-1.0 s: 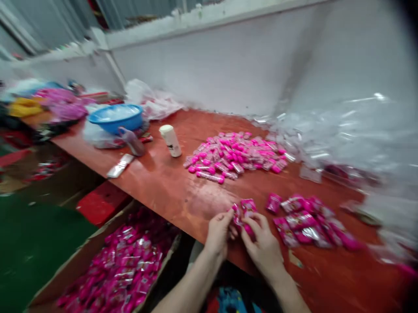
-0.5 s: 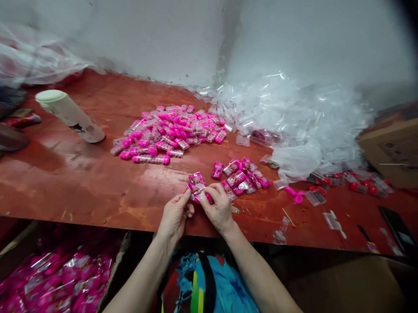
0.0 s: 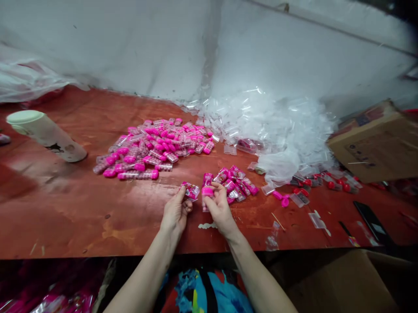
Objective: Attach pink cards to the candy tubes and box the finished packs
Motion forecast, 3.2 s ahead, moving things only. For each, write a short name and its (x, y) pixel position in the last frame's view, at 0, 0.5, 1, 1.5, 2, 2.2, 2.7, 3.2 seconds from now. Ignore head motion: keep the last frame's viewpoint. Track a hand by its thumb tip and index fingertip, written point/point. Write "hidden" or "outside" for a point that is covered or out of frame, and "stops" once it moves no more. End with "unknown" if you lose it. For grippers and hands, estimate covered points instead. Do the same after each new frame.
pink printed card sleeve: (191, 191) (194, 194) (198, 202) (199, 204) (197, 197) (200, 200) (213, 207) hidden
pink-capped candy tube: (207, 197) (203, 199) (203, 204) (203, 206) (202, 208) (203, 204) (213, 203) hidden
left hand: (188, 186)/(187, 191) (191, 189)/(193, 194) (201, 196)/(199, 204) (201, 195)/(203, 205) (204, 202)/(204, 214) (206, 205)/(206, 216) (214, 214)/(215, 204) (231, 204)/(226, 175)
right hand: (205, 196)/(211, 185) (201, 204)/(206, 189) (200, 211)/(208, 188) (203, 211)/(204, 193) (205, 206)/(205, 194) (205, 208)/(206, 194) (210, 204)/(212, 198) (240, 181)/(242, 172)

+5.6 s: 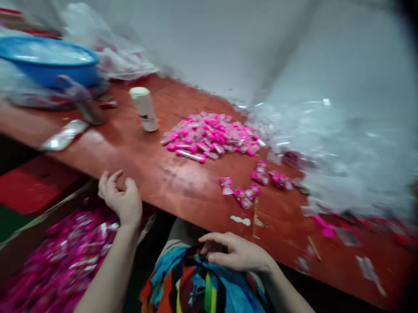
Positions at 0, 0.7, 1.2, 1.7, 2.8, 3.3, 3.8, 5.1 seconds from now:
small bunch of finished candy packs: (261, 184) (261, 184) (263, 174) (256, 163) (129, 217) hidden hidden hidden
left hand: (132, 178)/(129, 168) (243, 195)/(246, 197) (261, 176)/(267, 176) (261, 163)/(261, 162) (126, 226)/(125, 220) unknown
right hand: (211, 257)/(199, 243) (264, 188)/(261, 186) (281, 183)/(285, 170) (272, 175)/(278, 166) (136, 220)/(134, 202) unknown

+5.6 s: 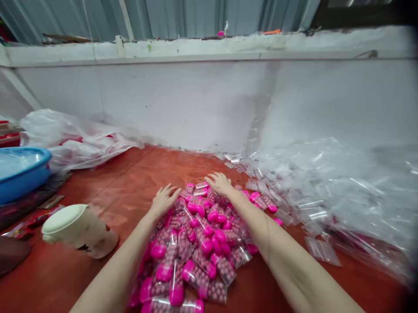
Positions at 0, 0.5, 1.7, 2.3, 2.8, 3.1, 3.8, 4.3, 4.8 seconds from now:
pile of pink-capped candy tubes: (196, 241) (202, 264) (244, 291) outside outside outside hidden hidden hidden
left hand: (180, 192)/(179, 191) (197, 205)/(198, 200) (211, 233)/(210, 226) unknown
right hand: (205, 179)/(207, 176) (213, 197)/(212, 203) (261, 204)/(262, 201) (293, 236)/(285, 229) outside/(324, 285) outside unknown

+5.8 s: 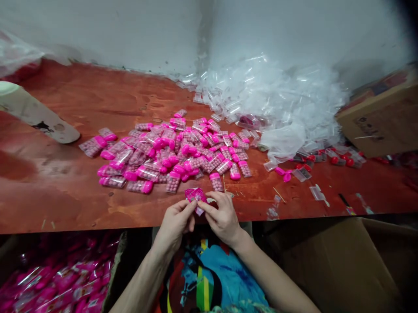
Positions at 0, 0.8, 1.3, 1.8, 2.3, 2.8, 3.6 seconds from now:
pink printed card sleeve: (196, 198) (189, 199) (192, 194) (194, 191) (192, 193) (190, 190) (192, 195)
pink-capped candy tube: (216, 182) (215, 182) (208, 201) (202, 205) (202, 205) (198, 201) (197, 205)
left hand: (197, 200)/(197, 213) (186, 196)/(182, 207) (189, 186)/(186, 194) (190, 188)/(193, 197) (199, 194)/(201, 205) (198, 191)/(199, 201) (196, 196)/(198, 210)
right hand: (209, 209)/(200, 202) (209, 188)/(211, 180) (214, 195)/(213, 186) (207, 200)/(207, 193) (206, 205)/(208, 193) (203, 203)/(202, 189) (199, 211)/(199, 193)

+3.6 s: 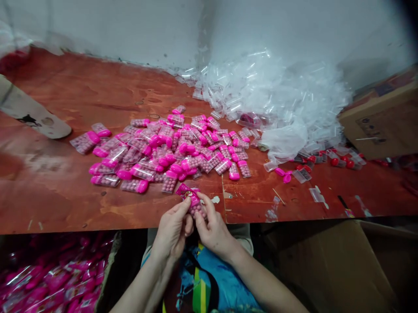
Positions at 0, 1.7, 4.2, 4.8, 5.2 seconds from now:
pink printed card sleeve: (190, 196) (182, 213) hidden hidden hidden
pink-capped candy tube: (195, 205) (185, 229) hidden hidden hidden
pink-capped candy tube: (244, 169) (244, 169) (244, 169) (247, 168) (206, 203)
left hand: (194, 198)/(196, 213) (178, 223)/(186, 237) (190, 202)/(191, 193) (190, 197)/(187, 211) (188, 200)/(183, 193)
right hand: (197, 214)/(197, 194) (187, 221)/(188, 199) unknown

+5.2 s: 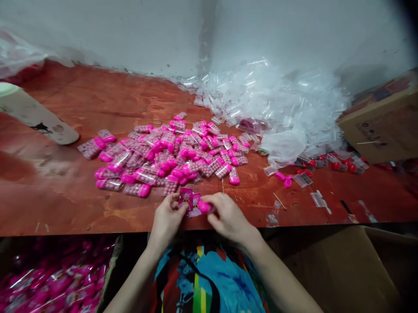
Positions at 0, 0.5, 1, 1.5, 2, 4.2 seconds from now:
pink-capped candy tube: (206, 207) (204, 197) (210, 197) (209, 202) (205, 209) (203, 207)
left hand: (188, 203)/(183, 197) (189, 203)/(185, 218) (197, 200)/(192, 214) (184, 195)/(177, 206) (189, 195)/(191, 210) (162, 230)/(163, 230)
right hand: (215, 209)/(207, 199) (196, 203)/(202, 192) (200, 200)/(204, 193) (212, 197)/(203, 193) (199, 212)/(206, 197) (199, 211)/(194, 206)

